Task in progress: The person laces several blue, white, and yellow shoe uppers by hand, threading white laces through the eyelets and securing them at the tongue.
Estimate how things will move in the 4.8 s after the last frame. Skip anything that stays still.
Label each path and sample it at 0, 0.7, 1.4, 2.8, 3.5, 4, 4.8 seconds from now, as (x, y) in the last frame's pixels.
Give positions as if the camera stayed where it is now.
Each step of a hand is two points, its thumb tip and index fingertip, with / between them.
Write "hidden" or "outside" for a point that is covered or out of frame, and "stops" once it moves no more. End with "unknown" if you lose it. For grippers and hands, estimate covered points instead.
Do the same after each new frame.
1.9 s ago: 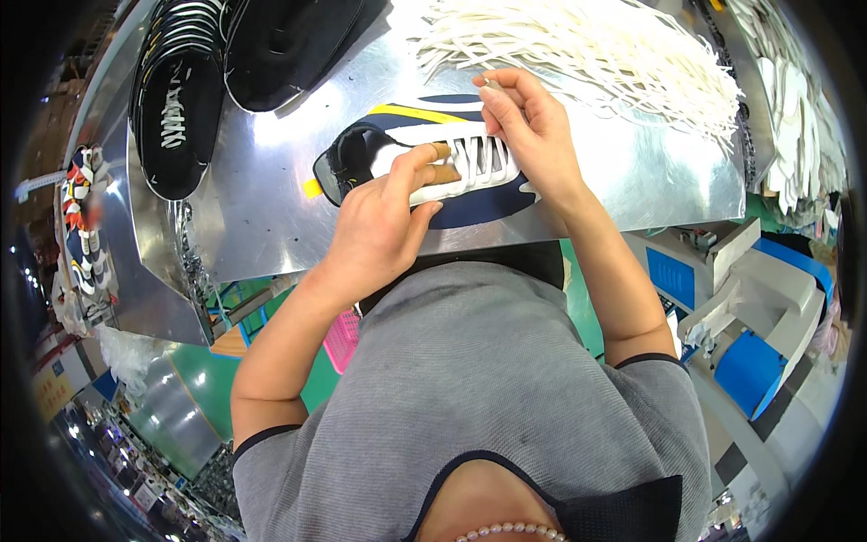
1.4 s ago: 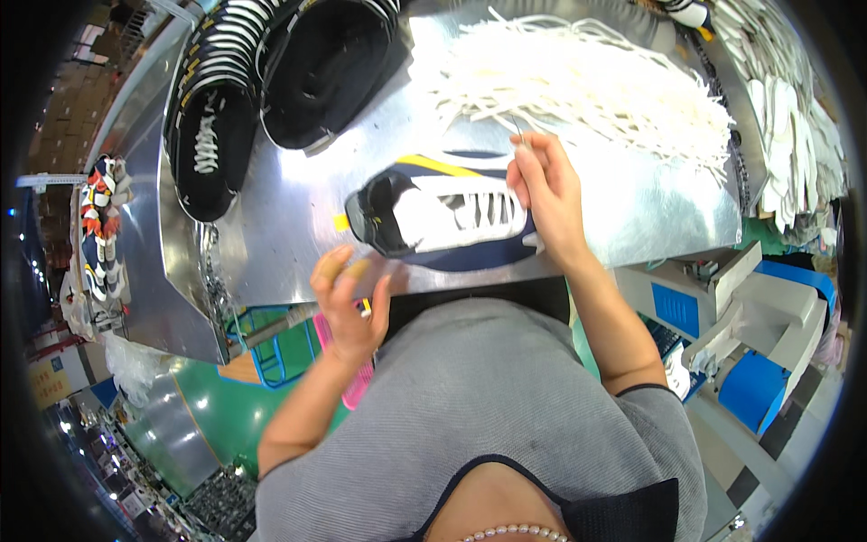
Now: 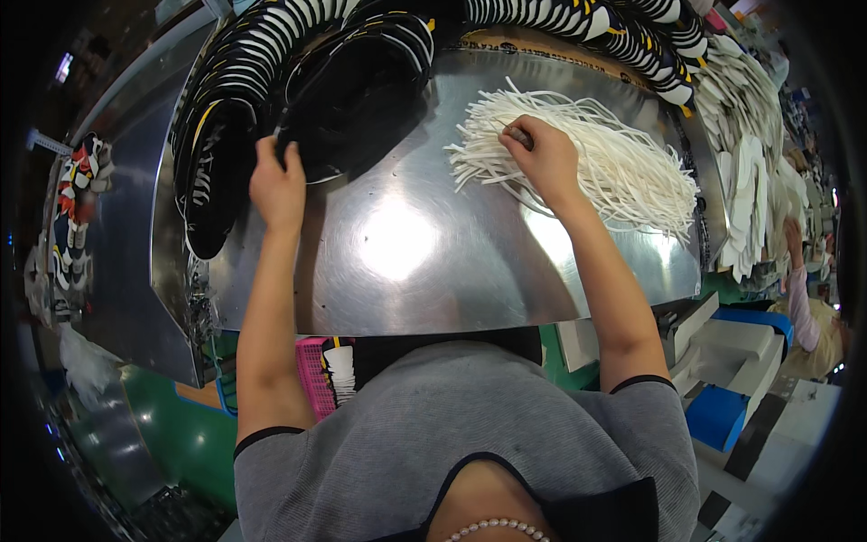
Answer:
navy, white and yellow shoe upper: (352, 111) (389, 239) (390, 240) (393, 262) (384, 261) (387, 232) (293, 111)
white shoelace: hidden (668, 366) (448, 310) (451, 334) (454, 331) (450, 313) (388, 232)
small lacing hook tool: (520, 137) (496, 185) (464, 246) (464, 260) (537, 217) (493, 196) hidden
left hand: (293, 144)/(275, 140) (374, 237)/(365, 213) (404, 231)/(441, 237) (426, 261)/(429, 253) (403, 268)/(410, 254) (397, 257)/(399, 253) (304, 177)/(284, 156)
right hand: (505, 139)/(509, 135) (707, 338)/(694, 323) (440, 247)/(434, 249) (466, 265)/(466, 262) (512, 233)/(516, 206) (462, 199)/(471, 184) (479, 362)/(485, 354)

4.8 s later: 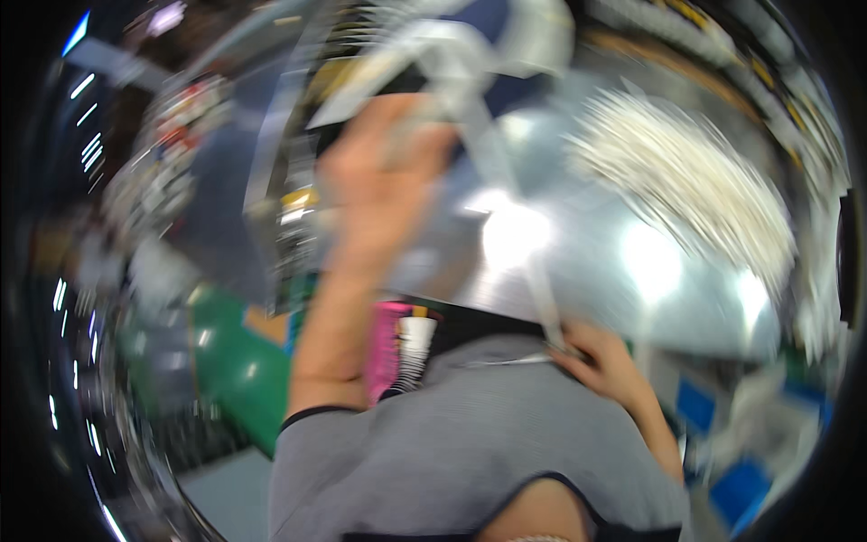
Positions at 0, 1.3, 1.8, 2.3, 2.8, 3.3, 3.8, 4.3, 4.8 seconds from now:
navy, white and yellow shoe upper: (440, 68) (534, 233) (534, 230) (535, 227) (532, 234) (544, 236) (598, 261) (595, 241) (568, 233)
white shoelace: (508, 203) (555, 252) (556, 250) (557, 262) (538, 299) (541, 300) (455, 206) (604, 258) (601, 264)
small lacing hook tool: hidden (589, 205) (567, 258) (600, 279) (626, 235) (623, 239) (667, 255) (685, 251) (632, 240)
left hand: (442, 129)/(425, 107) (552, 240)/(535, 239) (550, 234)/(535, 232) (522, 259)/(539, 251) (544, 257)/(538, 262) (544, 247)/(540, 247) (253, 157)/(246, 158) (567, 204)/(571, 195) (548, 241)/(548, 221)
right hand: (555, 359)/(563, 353) (579, 209)/(588, 194) (566, 259)/(572, 258) (593, 288)/(599, 275) (580, 246)/(614, 220) (581, 247)/(610, 229) (637, 263)/(650, 244) (662, 244)/(672, 236) (612, 235)/(607, 228)

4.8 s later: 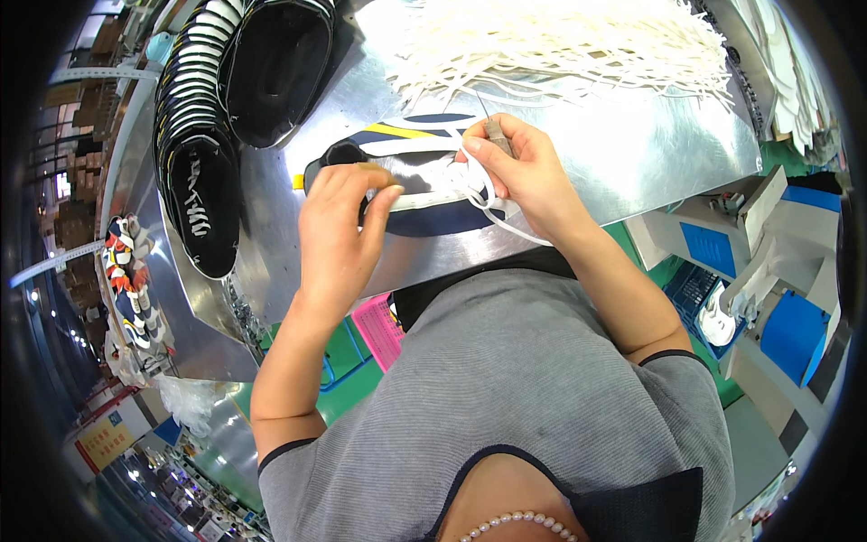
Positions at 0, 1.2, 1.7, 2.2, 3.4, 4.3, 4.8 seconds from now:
navy, white and yellow shoe upper: (413, 176) (435, 194) (424, 189) (419, 184) (422, 195) (414, 222) (418, 215)
white shoelace: (474, 183) (472, 224) (464, 187) (457, 181) (449, 196) (443, 218) (441, 227)
small lacing hook tool: (496, 134) hidden (461, 137) hidden (465, 219) (452, 167) (453, 200)
left hand: (398, 199)/(385, 179) (451, 182)/(449, 171) (440, 170)/(434, 148) (397, 239)/(387, 228) (439, 232)/(419, 216) (445, 234)/(372, 174) (417, 205)/(391, 186)
right hand: (463, 146)/(461, 139) (463, 179)/(467, 160) (457, 146)/(458, 129) (466, 125)/(471, 100) (468, 229)/(481, 211) (426, 191)/(419, 183) (453, 199)/(462, 191)

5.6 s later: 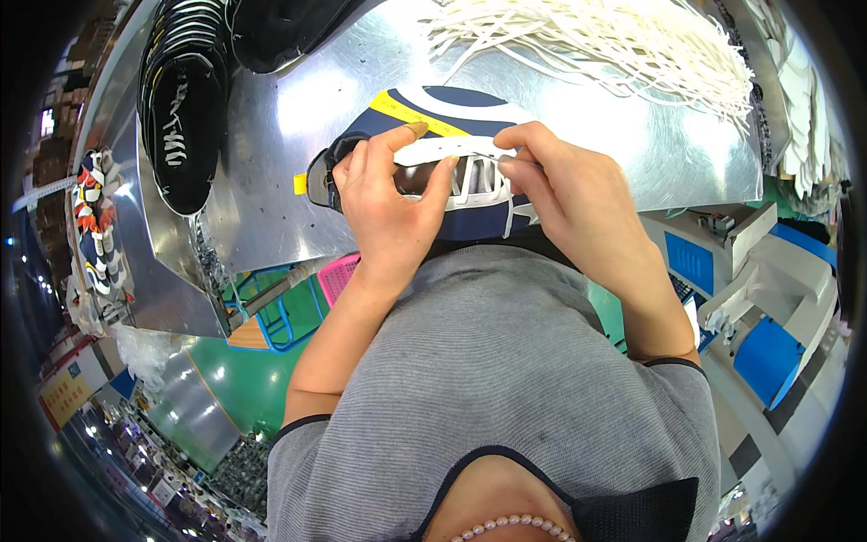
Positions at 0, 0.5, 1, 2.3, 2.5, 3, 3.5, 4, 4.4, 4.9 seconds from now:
navy, white and yellow shoe upper: (433, 163) (429, 161) (434, 162) (398, 83) (420, 65) (419, 60) (438, 68) (446, 119) (443, 125) (452, 122)
white shoelace: (477, 176) (477, 176) (477, 176) (477, 176) (475, 88) (477, 106) (487, 98) (499, 126) (493, 115) (489, 117)
small lacing hook tool: (504, 156) (482, 148) hidden (540, 283) (541, 113) (522, 201) (530, 165) (564, 168) (542, 89) (536, 178)
left hand: (445, 165)/(419, 134) (445, 158)/(419, 136) (447, 184)/(443, 148) (419, 113)/(403, 109) (434, 124)/(425, 120) (428, 125)/(414, 103) (442, 130)/(440, 108) (465, 146)/(466, 121) (480, 157)/(457, 130) (484, 153)/(458, 144)
right hand: (508, 169)/(514, 152) (487, 158)/(491, 136) (449, 158)/(459, 138) (517, 287)/(499, 264) (521, 113)/(513, 106) (493, 226)/(470, 233) (517, 157)/(470, 172) (521, 178)/(523, 166) (499, 80)/(501, 69) (519, 175)/(528, 166)

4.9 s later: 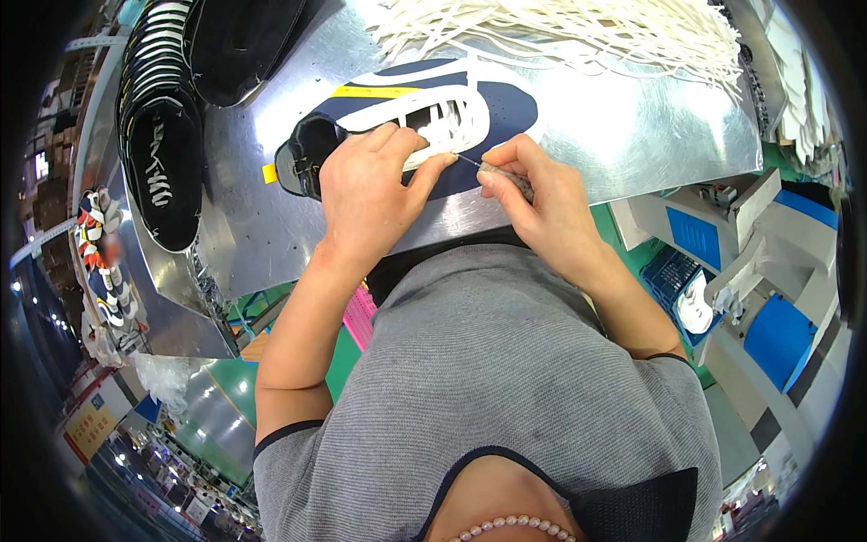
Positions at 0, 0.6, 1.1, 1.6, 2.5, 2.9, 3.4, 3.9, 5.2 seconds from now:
navy, white and yellow shoe upper: (409, 130) (408, 145) (395, 161) (413, 151) (405, 159) (415, 158) (408, 158) (410, 164) (417, 142)
white shoelace: (447, 119) (440, 144) (414, 174) (438, 180) (434, 177) (434, 177) (443, 156) (427, 161) (437, 135)
small lacing hook tool: (504, 176) (479, 181) hidden hidden (480, 140) (483, 127) (486, 112) (448, 160) (483, 149)
left hand: (446, 157)/(418, 152) (436, 185)/(419, 176) (418, 197)/(411, 188) (433, 198)/(424, 184) (430, 147)/(390, 112) (415, 150)/(399, 117) (421, 146)/(372, 90) (420, 174)/(404, 113) (431, 179)/(406, 157)
right hand: (484, 176)/(494, 164) (479, 180)/(492, 161) (445, 173)/(445, 158) outside (464, 143)/(472, 135) (432, 147)/(434, 128) (459, 116)/(467, 100) (445, 165)/(435, 151) (440, 152)/(450, 147)

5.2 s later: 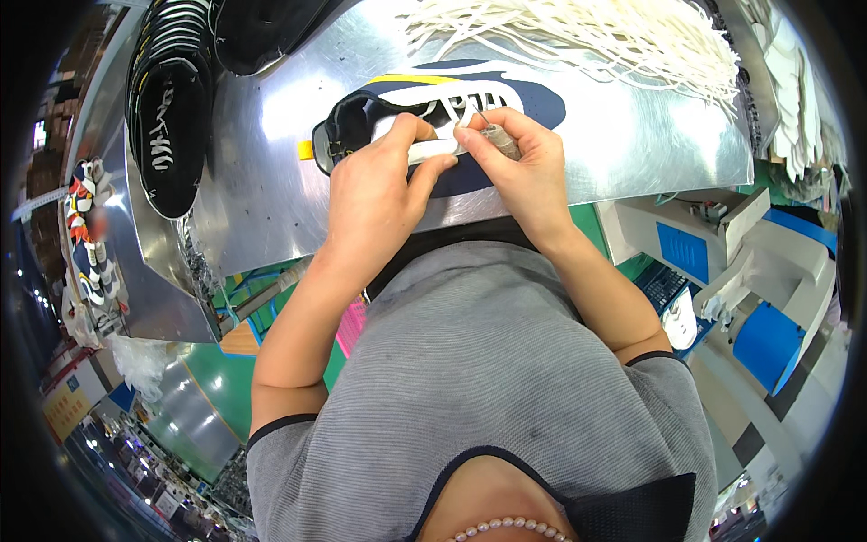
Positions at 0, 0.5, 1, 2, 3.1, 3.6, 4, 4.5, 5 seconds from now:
navy, white and yellow shoe upper: (436, 126) (439, 121) (435, 129) (446, 137) (450, 144) (444, 165) (443, 173) (460, 186) (478, 208)
white shoelace: (463, 114) (472, 110) (472, 110) (476, 127) (473, 142) (468, 178) (468, 181) (461, 214) (489, 243)
small lacing hook tool: (499, 137) (480, 166) (561, 127) (520, 109) (488, 107) (533, 156) (516, 165) hidden hidden
left hand: (446, 163)/(424, 139) (445, 159)/(429, 142) (440, 171)/(426, 134) (445, 143)/(417, 90) (437, 160)/(429, 99) (430, 188)/(429, 103) (435, 176)/(431, 109) (411, 200)/(405, 92) (432, 240)/(455, 120)
right hand: (459, 136)/(467, 133) (478, 169)/(493, 167) (529, 135)/(530, 134) (510, 120)/(510, 110) (488, 108)/(482, 91) (509, 158)/(517, 148) (505, 173)/(508, 160) (544, 168)/(512, 155) (537, 251)/(499, 213)

